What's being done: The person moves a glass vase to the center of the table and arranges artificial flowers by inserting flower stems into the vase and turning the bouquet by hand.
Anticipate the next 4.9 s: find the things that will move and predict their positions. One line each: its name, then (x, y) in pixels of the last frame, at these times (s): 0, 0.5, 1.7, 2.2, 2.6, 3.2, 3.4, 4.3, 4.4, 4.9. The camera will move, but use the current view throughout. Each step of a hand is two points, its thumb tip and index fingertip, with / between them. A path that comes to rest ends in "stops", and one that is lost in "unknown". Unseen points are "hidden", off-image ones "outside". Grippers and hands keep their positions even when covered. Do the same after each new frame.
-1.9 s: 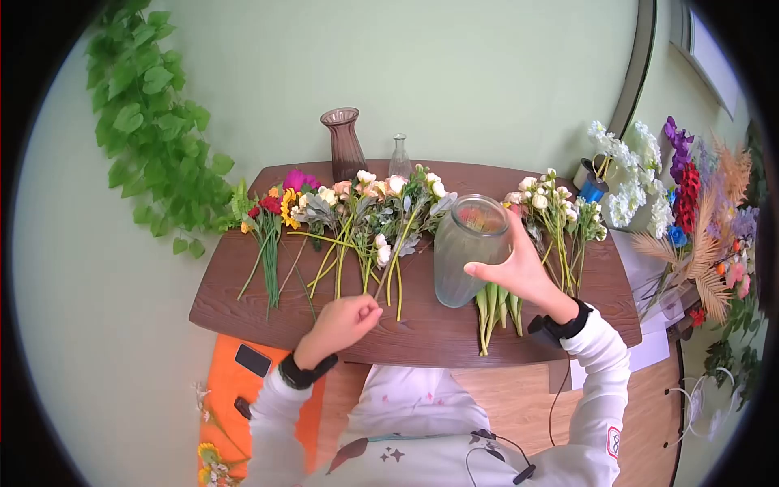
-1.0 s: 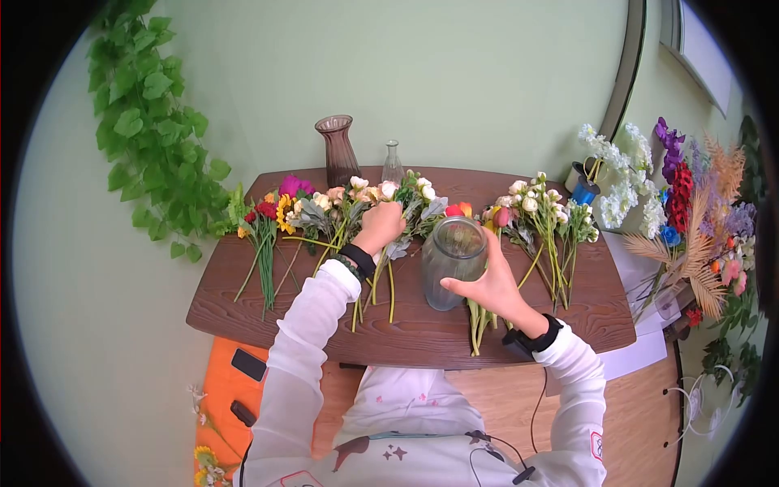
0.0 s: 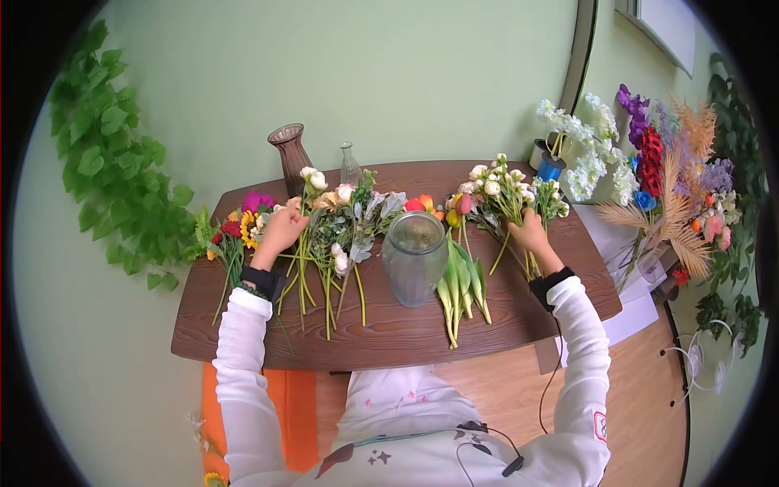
bunch of white buds with green foliage: (514, 207) (519, 195) (408, 126) (351, 119) (373, 101) (324, 111) (326, 114) (384, 128) (406, 119) (432, 107)
white ranunculus stem: hidden hidden (439, 124) (452, 134) (476, 75) (512, 152) (505, 209) hidden hidden hidden
white ranunculus stem: hidden hidden (402, 140) (348, 133) (374, 119) (328, 141) (330, 152) (352, 159) (338, 163) (333, 183)
left hand: (308, 218)/(296, 226) (311, 230)/(297, 224) (431, 160)/(436, 166) (373, 129)/(382, 141) (402, 124)/(411, 126) (340, 121)/(367, 126) (332, 125)/(361, 131) (361, 160)/(388, 169) (344, 162)/(370, 174) (331, 193)/(346, 209)
right hand: (510, 225)/(524, 211) (524, 220)/(529, 221) (448, 186)/(436, 176) (481, 187)/(468, 197) (496, 115)/(475, 120) (513, 175)/(509, 185) (508, 215)/(506, 224) (437, 198)/(421, 187) (444, 190)/(431, 180) (464, 171)/(458, 154)

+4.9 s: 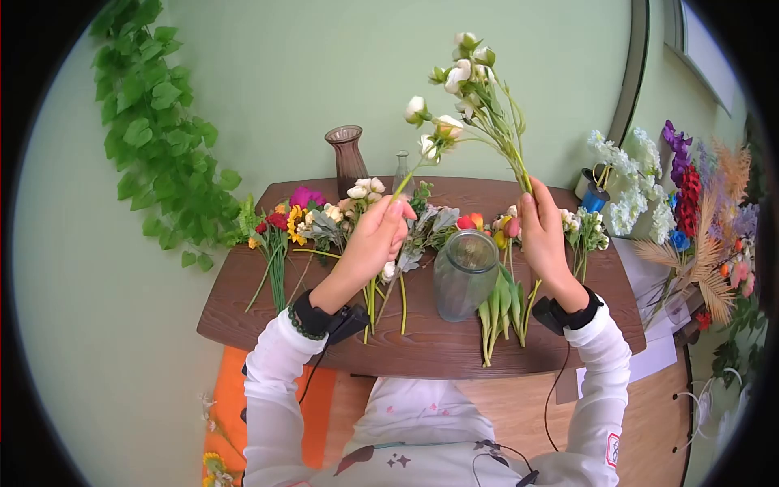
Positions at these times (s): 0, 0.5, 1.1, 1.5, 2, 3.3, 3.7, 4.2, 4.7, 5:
bunch of white buds with green foliage: (503, 131) (528, 126) (451, 160) (457, 159) (481, 151) (555, 183) (539, 172) (543, 159) (572, 162) (585, 174)
white ranunculus stem: (400, 192) (387, 171) (424, 197) (419, 184) (437, 199) (348, 179) (285, 239) (280, 267) (284, 269) hidden
white ranunculus stem: hidden (534, 147) (484, 200) (569, 155) (518, 185) (342, 174) (280, 240) (273, 269) (271, 270) hidden
left hand: (398, 202)/(410, 220) (399, 191)/(413, 191) (463, 199)/(467, 203) (439, 199)/(452, 198) (463, 206)/(476, 192) (357, 178)/(377, 183) (296, 236)/(281, 215) (286, 261)/(283, 255) (310, 257)/(299, 240) (348, 261)/(343, 245)
right hand: (525, 198)/(520, 180) (542, 191)/(532, 176) (505, 225)/(493, 227) (574, 186)/(564, 187) (527, 228)/(515, 220) (515, 225)/(510, 229) (530, 230)/(526, 234) (522, 236)/(522, 216) (532, 232)/(543, 195) (560, 238)/(561, 205)

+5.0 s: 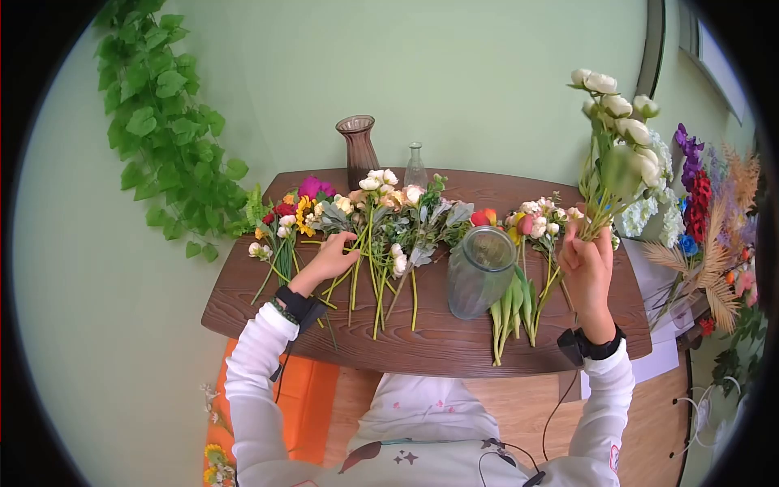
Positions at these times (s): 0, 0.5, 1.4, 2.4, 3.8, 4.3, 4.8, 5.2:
pink and cream rose bouquet: (538, 226) (538, 226) (538, 226) (538, 226) (555, 229) (574, 198) (605, 161) (645, 123)
bunch of white buds with green foliage: (609, 177) (593, 200) (621, 242) (618, 266) stops
white ranunculus stem: (371, 222) (368, 222) (346, 207) (331, 204) (310, 244) (307, 264) stops
left hand: (359, 254)/(353, 238) (370, 236)/(361, 233) (351, 216)/(352, 221) (333, 210)/(339, 212) (322, 257)/(312, 257) (327, 251)/(308, 235) (341, 241)/(330, 226) (414, 232)/(419, 225)
right hand: (579, 240)/(580, 205) (578, 236)/(578, 228) (611, 270)/(620, 257) (549, 275)/(562, 279) (556, 272)/(561, 268) (577, 250)/(582, 249) (602, 221)/(605, 217) (587, 183)/(577, 184)

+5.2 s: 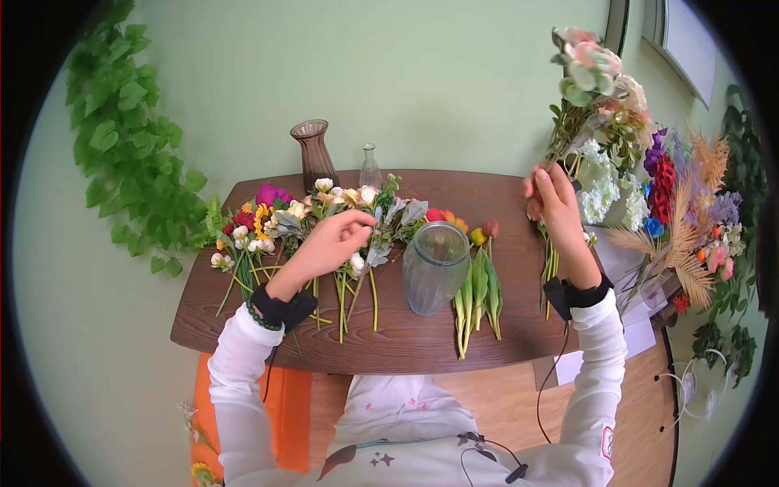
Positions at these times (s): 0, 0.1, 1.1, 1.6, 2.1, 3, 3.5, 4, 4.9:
pink and cream rose bouquet: (589, 103) (578, 87) (454, 210) (457, 219) stops
left hand: (366, 232)/(371, 225) (388, 225)/(394, 216) (431, 263)/(435, 225) (427, 266)/(434, 242) (358, 237)/(350, 223) (326, 233)/(321, 235) (297, 205)/(294, 201) (312, 221)/(310, 216) (316, 198)/(313, 181)
right hand: (540, 172)/(529, 173) (517, 166)/(506, 171) (470, 220)/(457, 211) (470, 223)/(460, 225) (487, 237)/(467, 236) (486, 317)/(477, 318) stops

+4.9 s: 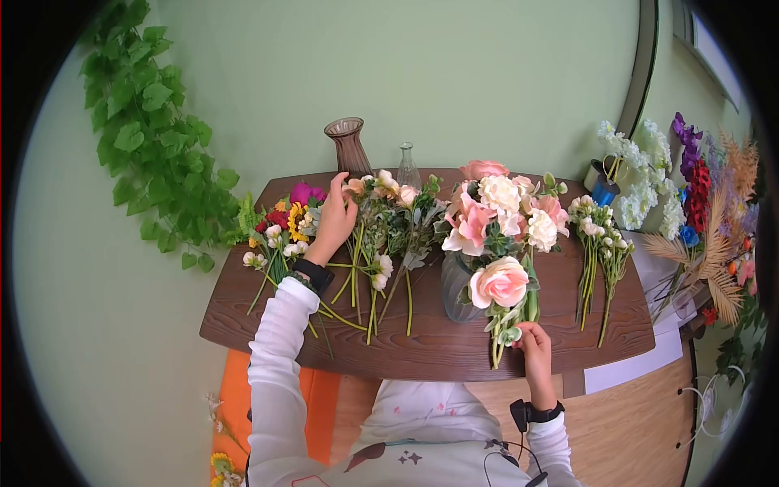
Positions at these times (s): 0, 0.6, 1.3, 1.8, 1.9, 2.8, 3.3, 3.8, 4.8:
pink and cream rose bouquet: (502, 233) (502, 233) (502, 233) (502, 233) (502, 233) (494, 231) (473, 223) (471, 223) (481, 228)
cream ranunculus with curved stem: (364, 223) (359, 220) (326, 182) (388, 217) (422, 251) (663, 280) (613, 234) (558, 247) (519, 261)
left hand: (352, 199)/(349, 181) (345, 198)/(344, 201) (330, 183)/(330, 174) (375, 186)/(390, 186) (414, 228)/(428, 220) (470, 291)/(454, 228) (449, 249)/(454, 247) (456, 260)/(449, 234) (461, 269)/(460, 244)
right hand: (524, 328)/(514, 329) (524, 328)/(515, 329) (524, 330)/(516, 330) (539, 327)/(526, 328) (540, 330)/(527, 328) (676, 282)/(662, 267) (596, 237)/(578, 228) (516, 259)/(524, 250) (503, 265)/(506, 250)

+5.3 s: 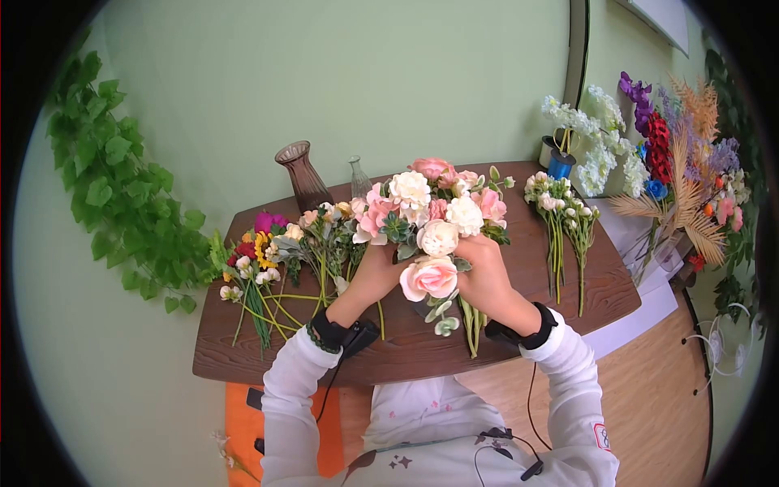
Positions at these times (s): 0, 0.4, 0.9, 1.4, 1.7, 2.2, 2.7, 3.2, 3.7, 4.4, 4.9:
white ranunculus stem: (557, 231) (557, 231) (557, 231) (557, 231) (557, 231) (561, 225) (562, 226) (606, 183) (538, 111) (444, 205) (437, 207)
cream ranunculus with curved stem: (437, 241) (431, 237) (426, 238) (431, 249) (416, 246) (406, 243) (403, 244) stops
left hand: (421, 263)/(410, 224) (421, 262)/(409, 231) (419, 263)/(413, 239) (413, 264)/(412, 247) (403, 265)/(407, 245) (393, 246)/(404, 234) (401, 258)/(404, 233) (394, 244)/(408, 232) (396, 248)/(405, 236) (408, 261)/(411, 241) (399, 259)/(406, 237)
right hand: (444, 265)/(436, 244) (447, 268)/(436, 246) (443, 276)/(434, 251) (444, 273)/(435, 252) (501, 238)/(494, 238) (556, 232)/(561, 233) (558, 230)/(563, 236) (607, 171)/(606, 165) (532, 115)/(529, 108) (435, 221)/(437, 220) (451, 206)/(447, 179)

